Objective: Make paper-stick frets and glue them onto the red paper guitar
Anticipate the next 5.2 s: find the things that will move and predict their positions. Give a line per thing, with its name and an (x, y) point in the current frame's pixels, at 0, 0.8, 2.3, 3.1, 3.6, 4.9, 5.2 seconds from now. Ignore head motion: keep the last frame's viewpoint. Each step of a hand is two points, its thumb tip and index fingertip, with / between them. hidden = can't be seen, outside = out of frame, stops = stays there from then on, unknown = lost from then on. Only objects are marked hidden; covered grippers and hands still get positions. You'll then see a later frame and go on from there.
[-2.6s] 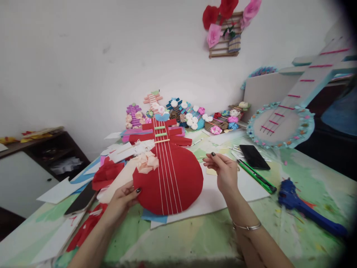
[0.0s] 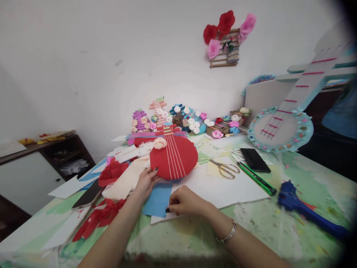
red paper guitar: (172, 154) (184, 159) (186, 157) (197, 187) (203, 213) (189, 196) (185, 178)
pale yellow rolled paper stick: hidden hidden hidden (164, 147) (180, 172) (188, 172) (191, 143)
left hand: (159, 169)/(159, 166) (168, 174)/(166, 172) (157, 164)/(156, 166) (163, 152)/(163, 151) (179, 174)/(179, 175) (159, 156)/(160, 170) unknown
right hand: (168, 211)/(172, 214) (161, 220)/(159, 200) (197, 168)/(205, 157) (224, 217)/(237, 195) (248, 213)/(242, 202) (194, 170)/(192, 170) (198, 142)/(196, 141)

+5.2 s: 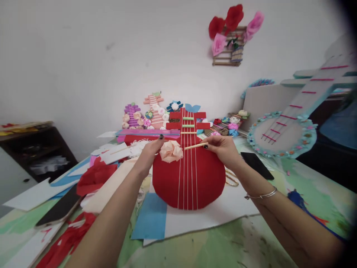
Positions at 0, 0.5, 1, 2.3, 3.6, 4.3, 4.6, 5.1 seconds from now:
red paper guitar: (191, 190) (184, 156) (182, 157) (182, 156) (182, 155) (173, 161) (172, 164) (172, 164)
pale yellow rolled paper stick: (196, 146) (188, 140) (184, 138) (184, 139) (185, 137) (185, 139) (185, 144) (182, 165)
right hand: (205, 145)/(203, 144) (197, 140)/(194, 137) (196, 139)/(192, 136) (194, 140)/(192, 138) (196, 141)/(193, 141) (196, 142)/(193, 141) (190, 148)/(189, 148) (188, 165)/(186, 166)

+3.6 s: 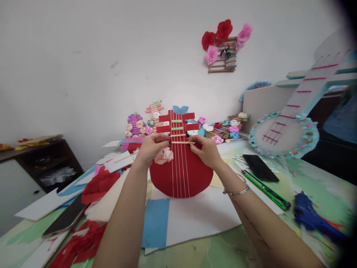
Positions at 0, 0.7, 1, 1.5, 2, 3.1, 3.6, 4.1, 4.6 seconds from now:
red paper guitar: (180, 160) (173, 166) (173, 169) stops
pale yellow rolled paper stick: (182, 142) (183, 144) (183, 149) (181, 170) (195, 184) (195, 178) (195, 174) (193, 171) (201, 183)
gold-handled scissors: (234, 178) (234, 178) (234, 178) (234, 178) (234, 178) (224, 176) (223, 176) (213, 172) (218, 180)
left hand: (172, 144)/(171, 139) (162, 141)/(162, 145) (183, 150)/(186, 147) (182, 172)/(182, 171) (190, 188)/(192, 187) (195, 181)/(194, 181) (195, 177)/(194, 178) (194, 175)/(196, 177) (205, 183)/(204, 190)
right hand: (193, 145)/(190, 145) (194, 146)/(191, 146) (189, 152)/(188, 152) (187, 170)/(186, 171) (190, 153)/(191, 156) (228, 180)/(230, 177) (228, 179)/(226, 171) (205, 176)/(211, 176) (206, 185)/(212, 180)

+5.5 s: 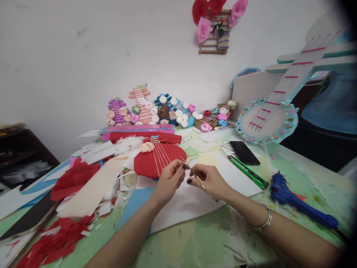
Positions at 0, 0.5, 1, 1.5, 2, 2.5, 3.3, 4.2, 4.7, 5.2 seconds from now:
gold-handled scissors: (199, 179) (199, 180) (200, 180) (199, 181) (199, 180) (199, 180) (198, 180) (197, 178) (201, 171) (198, 175)
left hand: (187, 165)/(186, 170) (189, 167)/(186, 173) (189, 167)/(186, 173) (190, 167)/(187, 174) (190, 169)/(187, 175) (190, 168)/(186, 174) (190, 168)/(186, 174) (190, 169)/(187, 174) (188, 168)/(187, 167) (190, 172)/(189, 171)
right hand: (187, 182)/(192, 180) (187, 181)/(192, 181) (187, 180)/(197, 184) (186, 179)/(199, 183) (191, 179)/(200, 184) (190, 178)/(201, 184) (192, 179)/(200, 185) (193, 179)/(200, 184) (194, 173)/(197, 174) (194, 176)/(196, 175)

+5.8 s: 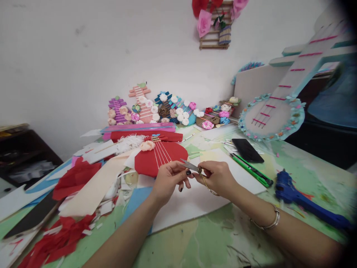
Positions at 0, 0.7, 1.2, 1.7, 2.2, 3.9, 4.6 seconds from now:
red paper guitar: (161, 156) (161, 156) (161, 156) (161, 156) (161, 156) hidden (186, 222)
pale yellow rolled paper stick: (185, 171) (183, 167) (183, 166) (187, 173) (171, 165) (196, 230) (193, 231)
gold-handled scissors: (200, 172) (200, 173) (211, 160) (216, 163) stops
left hand: (192, 170)/(191, 171) (188, 165)/(183, 168) (188, 168)/(185, 164) (191, 175)/(191, 172) (187, 173)/(190, 173) (191, 249)/(201, 229) (192, 248)/(199, 230)
right hand: (195, 174)/(201, 177) (193, 176)/(200, 178) (213, 163)/(212, 160) (194, 172)/(190, 173) (195, 159)/(193, 161) unknown

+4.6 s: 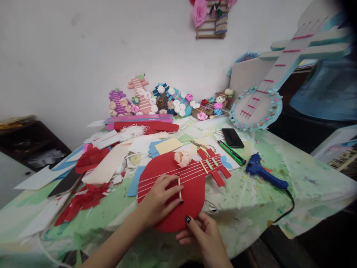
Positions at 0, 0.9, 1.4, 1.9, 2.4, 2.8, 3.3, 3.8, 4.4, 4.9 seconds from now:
red paper guitar: (176, 185) (176, 173) (177, 171) (174, 178) (166, 178) stops
pale yellow rolled paper stick: (180, 188) (175, 172) (191, 156) (193, 163) (181, 168) (188, 177) (189, 183) (183, 181) (179, 184) (179, 182)
left hand: (178, 197)/(184, 188) (175, 181)/(167, 160) (193, 164)/(187, 151) (196, 172)/(192, 158) (171, 173)/(178, 162) (178, 178)/(186, 173) (180, 181)/(190, 179) (174, 186)/(178, 180) (179, 198)/(169, 195) (177, 194)/(170, 191)
right hand: (187, 216)/(183, 216) (180, 208)/(177, 208) (183, 208)/(180, 209) (178, 214)/(174, 216) (173, 209)/(174, 230) (201, 194)/(199, 181) (202, 186)/(195, 179) (250, 175)/(251, 161) (264, 174)/(267, 173) (266, 174)/(271, 172)

